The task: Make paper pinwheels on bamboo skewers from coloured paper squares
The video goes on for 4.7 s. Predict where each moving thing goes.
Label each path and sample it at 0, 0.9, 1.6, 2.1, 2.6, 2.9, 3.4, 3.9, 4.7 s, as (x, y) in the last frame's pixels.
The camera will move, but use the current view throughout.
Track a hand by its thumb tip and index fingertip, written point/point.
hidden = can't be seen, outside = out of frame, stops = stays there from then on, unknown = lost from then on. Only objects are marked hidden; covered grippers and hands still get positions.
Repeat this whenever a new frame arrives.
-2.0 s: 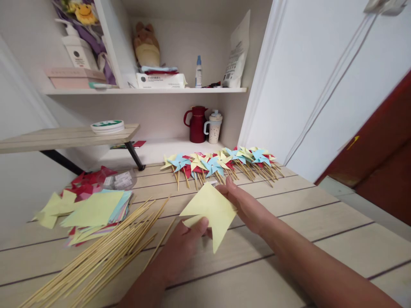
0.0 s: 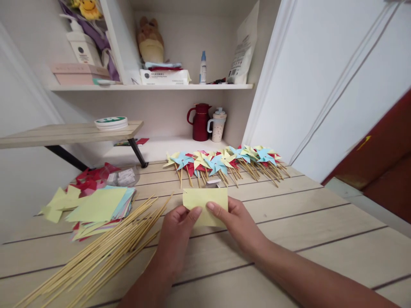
yellow paper square pinwheel: (205, 208) (202, 208) (191, 206) (194, 206) (195, 207) (199, 206) (202, 208) (204, 208) (209, 212)
left hand: (203, 206)/(205, 204) (200, 204)/(203, 204) (188, 200)/(194, 199) (192, 202)/(196, 201) (194, 203)/(198, 203) (200, 205)/(202, 209) (204, 208)/(206, 215) (205, 210)/(206, 213) (204, 214)/(209, 214)
right hand: (209, 203)/(201, 200) (207, 205)/(203, 204) (208, 212)/(204, 203) (205, 222)/(201, 215) (203, 218)/(207, 220) (204, 216)/(209, 218) (204, 213)/(211, 216) (203, 214)/(212, 217) (205, 215)/(206, 212)

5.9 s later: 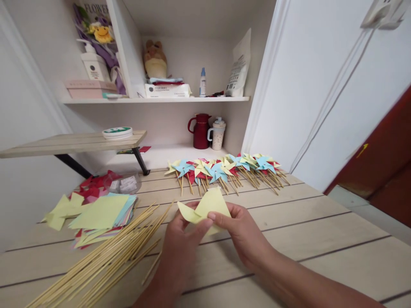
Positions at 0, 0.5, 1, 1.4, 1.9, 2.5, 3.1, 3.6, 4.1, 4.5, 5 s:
yellow paper square pinwheel: (207, 213) (206, 214) (205, 213) (195, 212) (195, 215) (196, 216) (197, 216) (200, 215) (203, 216) (197, 213) (210, 225)
left hand: (212, 217)/(202, 204) (202, 210)/(207, 210) (205, 213)/(204, 208) (191, 208)/(193, 207) (190, 209)/(196, 212) (194, 213)/(196, 216) (193, 210)/(199, 216) (199, 215)/(198, 226) (202, 217)/(203, 219) (190, 214)/(195, 214) (201, 222)/(207, 219)
right hand: (209, 215)/(204, 212) (211, 210)/(205, 208) (209, 212)/(204, 209) (217, 202)/(216, 190) (209, 221)/(202, 218) (206, 230)/(204, 227) (205, 232)/(205, 231) (205, 223)/(209, 227) (205, 222)/(210, 226) (213, 212)/(213, 193) (211, 221)/(213, 224)

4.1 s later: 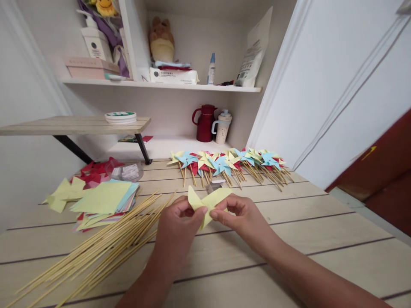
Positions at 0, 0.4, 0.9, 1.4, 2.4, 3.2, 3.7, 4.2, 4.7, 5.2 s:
yellow paper square pinwheel: (208, 206) (202, 203) (215, 215) (216, 204) (211, 206) (195, 204) (199, 207) (204, 206) (203, 206) (197, 204)
left hand: (207, 207)/(208, 209) (195, 203)/(199, 204) (207, 212)/(213, 210) unknown
right hand: (210, 212)/(215, 217) (220, 203)/(221, 183) (217, 211)/(219, 215) (222, 201)/(226, 208) (217, 204)/(219, 211) (223, 201)/(223, 198) (214, 222)/(207, 217) (209, 220)/(214, 222) (210, 216)/(213, 209) (215, 212)/(209, 210)

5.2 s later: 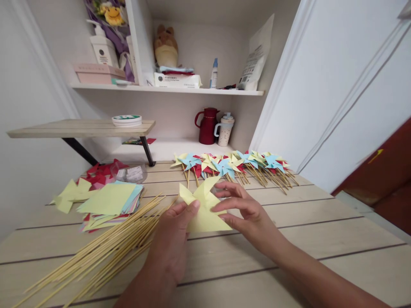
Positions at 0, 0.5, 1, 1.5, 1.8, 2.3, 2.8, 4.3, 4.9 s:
yellow paper square pinwheel: (203, 205) (205, 206) (209, 206) (211, 207) (209, 206) (211, 204) (215, 209) (214, 209) (197, 194)
left hand: (202, 201)/(204, 199) (205, 202)/(207, 200) (210, 204)/(212, 203) (213, 206)/(212, 212) (211, 205)/(210, 203) (214, 204)/(211, 204) (218, 209)/(213, 202) (208, 209)/(211, 210) (196, 197)/(195, 196)
right hand: (220, 214)/(215, 212) (217, 223)/(215, 221) (215, 214)/(219, 218) (218, 213)/(224, 217) (218, 212)/(221, 211) (220, 211)/(216, 195) (221, 207)/(230, 214) (224, 202)/(223, 191) (225, 196)/(218, 199)

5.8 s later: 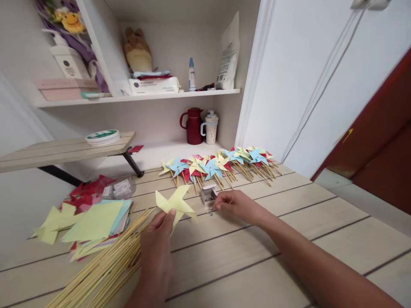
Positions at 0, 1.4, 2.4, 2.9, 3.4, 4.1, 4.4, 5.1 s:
yellow paper square pinwheel: (174, 205) (179, 208) (182, 210) (184, 210) (184, 210) (184, 210) (184, 210) (188, 210)
small metal pin: hidden hidden hidden hidden hidden hidden (218, 221) (205, 217)
left hand: (176, 210)/(174, 206) (182, 212)/(182, 211) (186, 213)/(185, 210) (186, 212)/(186, 211) (186, 213)/(186, 212) (186, 213)/(186, 212) (185, 213)/(185, 212) (186, 215)/(189, 215)
right hand: (219, 205)/(218, 210) (219, 206)/(216, 208) (221, 217)/(220, 219) (224, 217)/(220, 217) (224, 224)/(222, 221) (223, 224)/(222, 222) (221, 222)/(221, 222) (205, 217)/(210, 220)

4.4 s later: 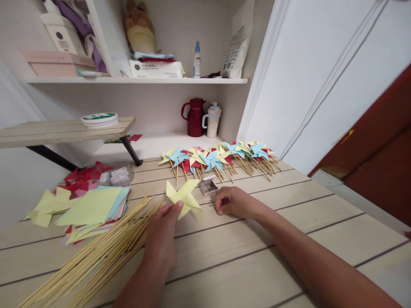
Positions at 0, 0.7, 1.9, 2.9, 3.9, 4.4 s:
yellow paper square pinwheel: (184, 198) (188, 199) (198, 201) (190, 201) (196, 201) (198, 201)
small metal pin: (217, 211) (207, 206) (202, 210) (212, 197) (203, 210) (203, 212)
left hand: (185, 202)/(185, 201) (187, 204)/(189, 204) (195, 211)/(200, 209) (190, 205)/(193, 203) (195, 208)/(197, 200) (195, 210)/(197, 202)
right hand: (220, 213)/(220, 213) (206, 206)/(211, 209) (205, 209)/(203, 213) (211, 196)/(213, 198) (201, 210)/(204, 212) (202, 211)/(204, 213)

